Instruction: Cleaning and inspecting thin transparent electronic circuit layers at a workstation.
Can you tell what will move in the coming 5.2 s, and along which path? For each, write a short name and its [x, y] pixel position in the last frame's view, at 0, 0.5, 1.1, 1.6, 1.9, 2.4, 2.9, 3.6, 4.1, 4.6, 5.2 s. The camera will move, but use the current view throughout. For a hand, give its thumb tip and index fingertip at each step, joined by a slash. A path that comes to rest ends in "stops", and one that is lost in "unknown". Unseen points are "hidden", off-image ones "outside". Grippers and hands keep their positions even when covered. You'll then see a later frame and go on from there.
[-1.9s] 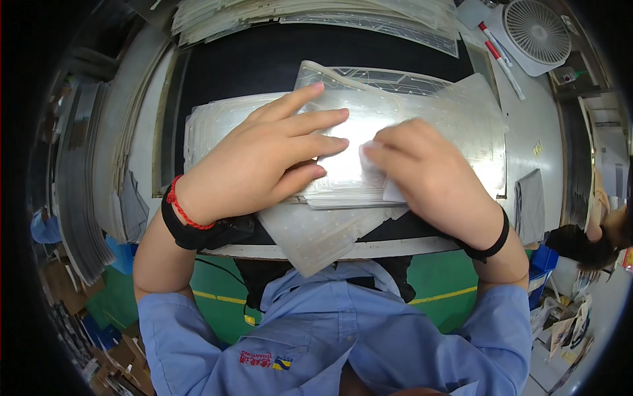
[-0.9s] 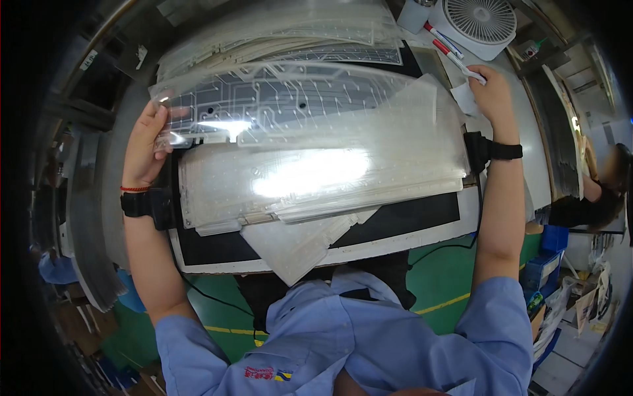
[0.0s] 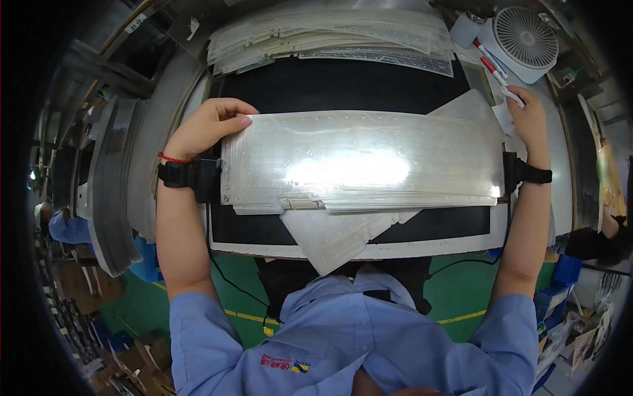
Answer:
transparent circuit sheet: [361, 154] [371, 141] [366, 90] [365, 79] [363, 63] [380, 75] [373, 66] [382, 100] stops
left hand: [251, 130]/[257, 115] [240, 92]/[244, 107] [220, 84]/[227, 79] [222, 77]/[232, 81] [213, 73]/[225, 73] [239, 77]/[244, 71] [237, 68]/[243, 58] [256, 101]/[259, 88] [262, 116]/[266, 98] [262, 113]/[264, 94] [261, 112]/[262, 92]
right hand: [510, 98]/[509, 88] [509, 98]/[508, 88] [502, 84]/[493, 77] [492, 90]/[485, 94] [509, 82]/[499, 80] [497, 89]/[493, 81] [507, 83]/[503, 79] [501, 88]/[496, 83] stops

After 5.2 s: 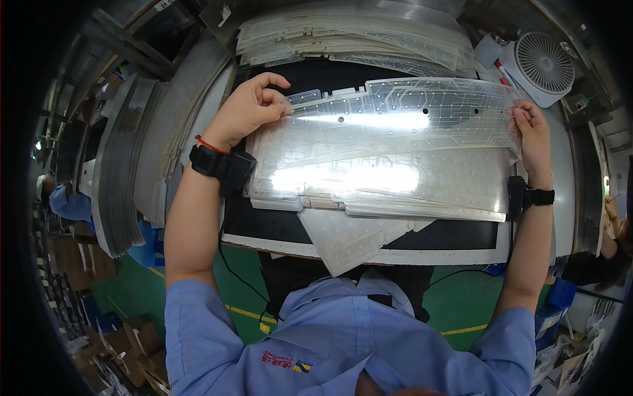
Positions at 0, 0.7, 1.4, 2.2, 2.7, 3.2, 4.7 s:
transparent circuit sheet: [405, 114] [405, 115] [403, 108] [392, 74] [389, 78] [370, 44] hidden
transparent circuit sheet: [384, 160] [384, 160] [384, 160] [384, 160] [384, 160] [384, 160] [393, 87]
left hand: [285, 108]/[287, 89] [290, 104]/[289, 87] [280, 85]/[289, 81] [238, 60]/[258, 66] [252, 70]/[258, 66] [228, 57]/[239, 51] [255, 69]/[264, 70]
right hand: [516, 110]/[512, 103] [517, 109]/[512, 103] [518, 109]/[513, 104] [529, 106]/[518, 109] [511, 113]/[510, 96] [497, 130]/[495, 125] [513, 107]/[503, 108]

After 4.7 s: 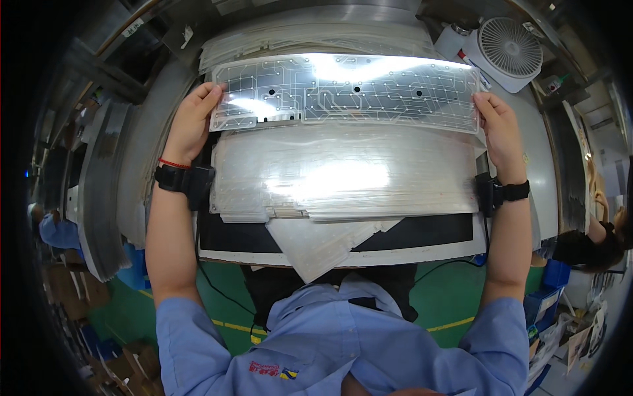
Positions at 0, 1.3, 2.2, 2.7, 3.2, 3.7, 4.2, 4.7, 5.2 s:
transparent circuit sheet: [351, 90] [355, 115] [354, 121] [354, 120] [354, 120] [354, 120] [353, 120] [355, 119] [356, 113]
left hand: [218, 87]/[227, 86] [260, 142]/[265, 137] [268, 168]/[281, 159] [269, 169]/[281, 161] [268, 171]/[281, 162] [267, 172]/[281, 162] [264, 171]/[279, 161] [229, 116]/[227, 118] [257, 121]/[266, 109]

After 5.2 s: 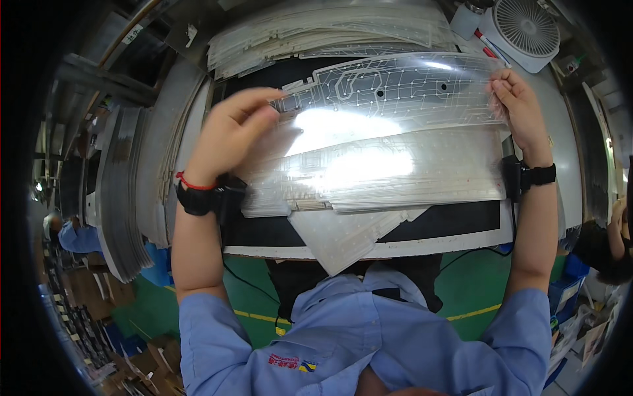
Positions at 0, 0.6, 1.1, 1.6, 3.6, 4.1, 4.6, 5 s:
transparent circuit sheet: [376, 98] [376, 100] [375, 78] [369, 64] [336, 37] [336, 37] [336, 37] hidden
transparent circuit sheet: hidden hidden [362, 155] [362, 155] [362, 126] [364, 113] [369, 102] [367, 88]
left hand: [273, 112]/[282, 99] [289, 158]/[294, 137] [235, 86]/[249, 91] [213, 81]/[230, 84] [242, 95]/[246, 84] [225, 81]/[232, 70] [240, 91]/[251, 94] [227, 85]/[236, 84]
right hand: [495, 80]/[489, 78] [496, 82]/[489, 77] [501, 78]/[495, 76] [513, 74]/[501, 79] [481, 98]/[474, 95] [488, 90]/[481, 85] [491, 84]/[483, 80] [496, 79]/[488, 69]

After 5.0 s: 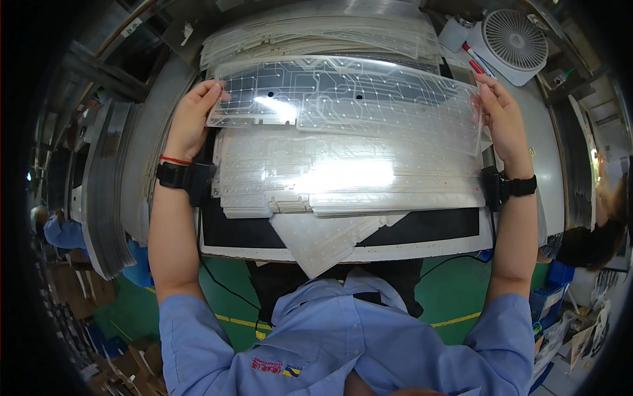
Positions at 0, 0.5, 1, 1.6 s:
transparent circuit sheet: [351, 96] [353, 89] [357, 81] [356, 67]
right hand: [479, 90]/[472, 81] [482, 91]/[477, 78] [480, 91]/[472, 90] [475, 89]/[468, 95]

